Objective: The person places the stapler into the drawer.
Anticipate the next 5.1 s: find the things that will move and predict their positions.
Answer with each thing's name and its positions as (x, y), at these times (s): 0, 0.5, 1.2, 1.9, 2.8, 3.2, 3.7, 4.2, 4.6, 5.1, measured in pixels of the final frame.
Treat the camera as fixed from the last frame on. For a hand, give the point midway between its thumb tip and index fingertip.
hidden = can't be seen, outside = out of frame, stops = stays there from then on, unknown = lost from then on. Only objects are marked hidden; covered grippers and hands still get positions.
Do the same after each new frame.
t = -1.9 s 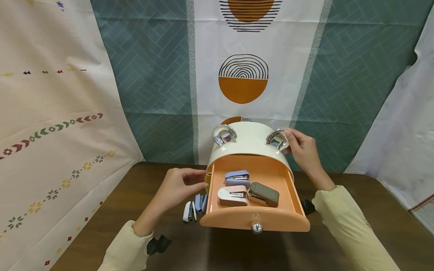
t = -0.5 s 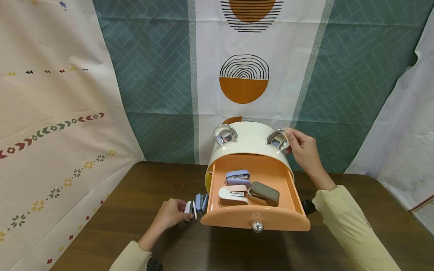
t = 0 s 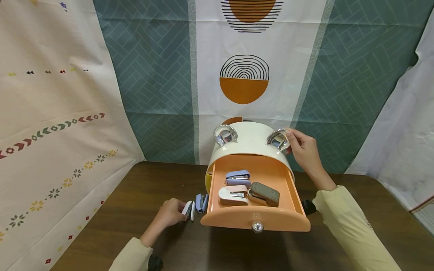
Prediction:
white mini stapler: (189, 210) (188, 209) (184, 202) (181, 182) (227, 169) (250, 172) (262, 172) (266, 176) (268, 180) (269, 181)
left hand: (184, 214) (188, 219) (179, 204) (177, 182) (219, 169) (241, 171) (253, 170) (258, 173) (257, 179) (256, 179)

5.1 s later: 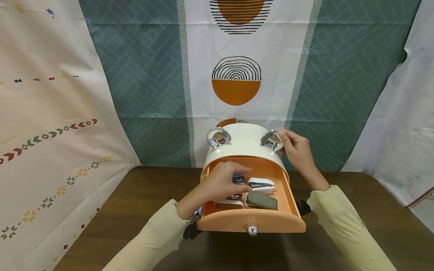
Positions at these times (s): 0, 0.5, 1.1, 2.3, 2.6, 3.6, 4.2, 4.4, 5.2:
orange drawer with silver knob: (250, 199) (250, 199) (250, 199) (250, 199) (250, 198) (248, 191) (246, 180) (245, 176) (245, 170)
left hand: (250, 181) (232, 175) (222, 204) (249, 236) (251, 236) (245, 217) (242, 199) (242, 192) (242, 180)

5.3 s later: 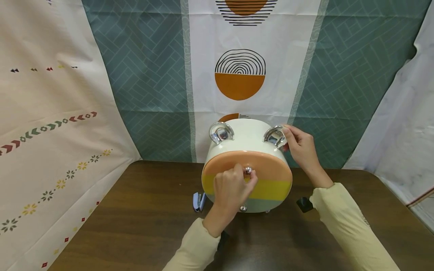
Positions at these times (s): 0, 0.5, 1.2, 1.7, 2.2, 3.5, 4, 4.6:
yellow drawer with silver knob: (254, 189) (254, 189) (254, 189) (248, 188) (248, 192) (249, 207) stops
left hand: (245, 177) (246, 186) (242, 196) (242, 195) (242, 204) (245, 237) (219, 209) (187, 184)

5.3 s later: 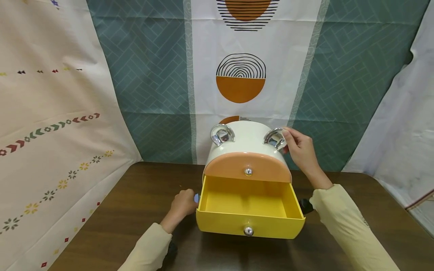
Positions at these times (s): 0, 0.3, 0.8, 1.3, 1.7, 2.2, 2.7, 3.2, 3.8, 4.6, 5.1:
blue mini stapler: (197, 199) (197, 199) (193, 191) (189, 181) (203, 184) (233, 198) (238, 204) stops
left hand: (195, 205) (194, 203) (188, 194) (185, 183) (199, 185) (230, 199) (235, 207) (233, 210) (235, 196) (238, 234) (247, 236)

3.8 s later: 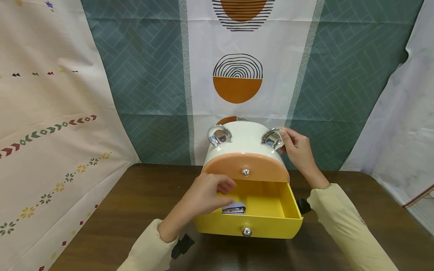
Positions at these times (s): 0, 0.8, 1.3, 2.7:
yellow drawer with silver knob: (248, 208) (248, 208) (247, 208) (246, 198)
left hand: (232, 197) (236, 235) (245, 237) (240, 215)

